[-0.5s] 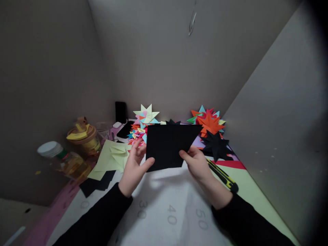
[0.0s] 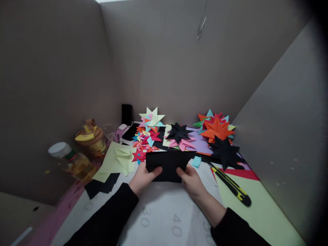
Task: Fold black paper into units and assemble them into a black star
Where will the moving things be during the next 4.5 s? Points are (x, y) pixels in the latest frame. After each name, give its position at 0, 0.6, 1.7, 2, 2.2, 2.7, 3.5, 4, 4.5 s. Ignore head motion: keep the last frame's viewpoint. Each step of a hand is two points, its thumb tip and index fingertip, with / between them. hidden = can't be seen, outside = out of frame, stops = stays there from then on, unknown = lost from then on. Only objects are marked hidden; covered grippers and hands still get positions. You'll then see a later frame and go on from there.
stack of black paper squares: (167, 165) (167, 164) (166, 164) (172, 160) (173, 164) (175, 165) (172, 169) (171, 170) (173, 167)
single black paper sheet: (95, 187) (95, 187) (95, 187) (95, 187) (95, 187) (96, 186) (99, 187) (80, 202) (151, 196)
left hand: (162, 167)/(162, 162) (160, 169)/(161, 162) (160, 167)/(161, 165) (148, 162)/(146, 158) (109, 165)/(110, 164) (96, 194)/(87, 185) (102, 193)/(95, 183) (59, 216)/(61, 200) (152, 199)/(148, 192)
right hand: (177, 167)/(174, 162) (177, 167)/(173, 165) (176, 166)/(174, 168) (182, 169)/(181, 170) (185, 174)/(183, 173) (186, 178)/(183, 173) (184, 182)/(181, 177) (184, 182)/(181, 178) (186, 181)/(183, 177)

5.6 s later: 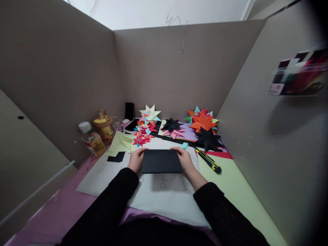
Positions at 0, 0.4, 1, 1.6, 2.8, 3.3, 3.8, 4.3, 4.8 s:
stack of black paper squares: (161, 161) (163, 152) (161, 141) (162, 144) (160, 142) (157, 145) (150, 139) (153, 148) (159, 147)
left hand: (146, 153)/(149, 151) (148, 153)/(149, 156) (149, 151)/(145, 157) (147, 149)/(147, 155) (148, 151)/(147, 153) (153, 154)/(153, 150) (149, 150)/(148, 147) (150, 151)/(149, 148) (155, 156)/(155, 153)
right hand: (174, 152)/(171, 151) (172, 152)/(172, 155) (171, 153)/(176, 158) (171, 150)/(174, 155) (171, 151)/(176, 156) (167, 153)/(170, 158) (168, 157)/(166, 150) (169, 155)/(169, 148) (167, 156)/(167, 154)

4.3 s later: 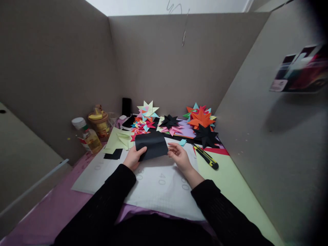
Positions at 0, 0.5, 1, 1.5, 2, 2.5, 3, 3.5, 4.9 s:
stack of black paper squares: (152, 145) (158, 144) (159, 143) (160, 144) (160, 145) (153, 139) (150, 137) (153, 139) (166, 137)
left hand: (148, 147)/(147, 145) (153, 153)/(154, 149) (153, 153)/(154, 151) (154, 153)/(155, 152) (154, 154)/(155, 153) (149, 149)/(151, 147) (148, 147)/(148, 144) (149, 148)/(150, 146) (152, 151)/(150, 145)
right hand: (168, 151)/(167, 145) (166, 152)/(165, 151) (166, 153)/(165, 151) (167, 154)/(166, 152) (166, 155)/(165, 153) (170, 151)/(169, 142) (169, 153)/(167, 147) (170, 150)/(169, 141) (171, 148)/(171, 145)

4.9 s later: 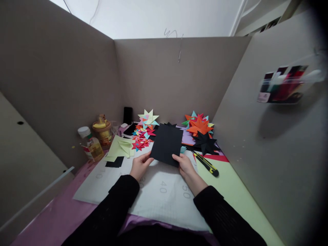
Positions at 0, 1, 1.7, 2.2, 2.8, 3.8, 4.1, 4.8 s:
stack of black paper squares: (167, 144) (159, 150) (161, 150) (162, 150) (163, 159) (158, 148) stops
left hand: (153, 158)/(152, 152) (156, 161)/(156, 157) (156, 160)/(156, 158) (154, 161)/(154, 160) (148, 157)/(152, 157) (155, 158)/(154, 152) stops
right hand: (172, 155)/(172, 153) (168, 160)/(169, 160) (167, 161)/(166, 160) (170, 161)/(171, 162) (178, 160)/(172, 158) (168, 158)/(173, 165) (173, 156)/(175, 152) (172, 159)/(175, 162)

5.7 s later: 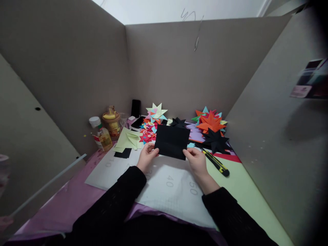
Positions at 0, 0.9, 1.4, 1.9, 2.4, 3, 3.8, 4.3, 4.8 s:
stack of black paper squares: (171, 141) (171, 143) (162, 137) (169, 142) (168, 143) (166, 141) (167, 141) (167, 142) (170, 146)
right hand: (184, 150)/(185, 154) (184, 151)/(186, 155) (200, 143)/(201, 149) (183, 148)/(189, 152) (180, 150)/(184, 146) (178, 151)/(177, 151) (180, 150)/(178, 153) (180, 150)/(181, 146) (179, 153)/(180, 155)

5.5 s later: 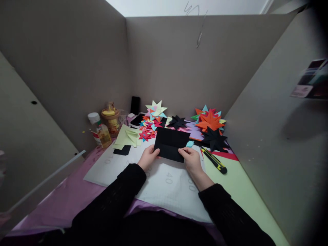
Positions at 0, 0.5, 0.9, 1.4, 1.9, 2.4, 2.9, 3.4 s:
stack of black paper squares: (171, 144) (165, 140) (165, 139) (162, 128) (160, 132) (163, 137) (167, 139) (166, 139)
left hand: (162, 150)/(161, 149) (159, 147)/(158, 147) (159, 146)/(159, 145) (158, 139)/(158, 137) (161, 143)/(160, 143) (158, 145)/(157, 143) (160, 147)/(159, 146) (160, 148)/(159, 146)
right hand: (179, 149)/(179, 152) (179, 148)/(182, 144) (178, 148)/(179, 152) (164, 148)/(167, 146) (173, 137)/(178, 145) (175, 142)/(176, 139) (176, 145)/(176, 146) (180, 146)/(176, 144)

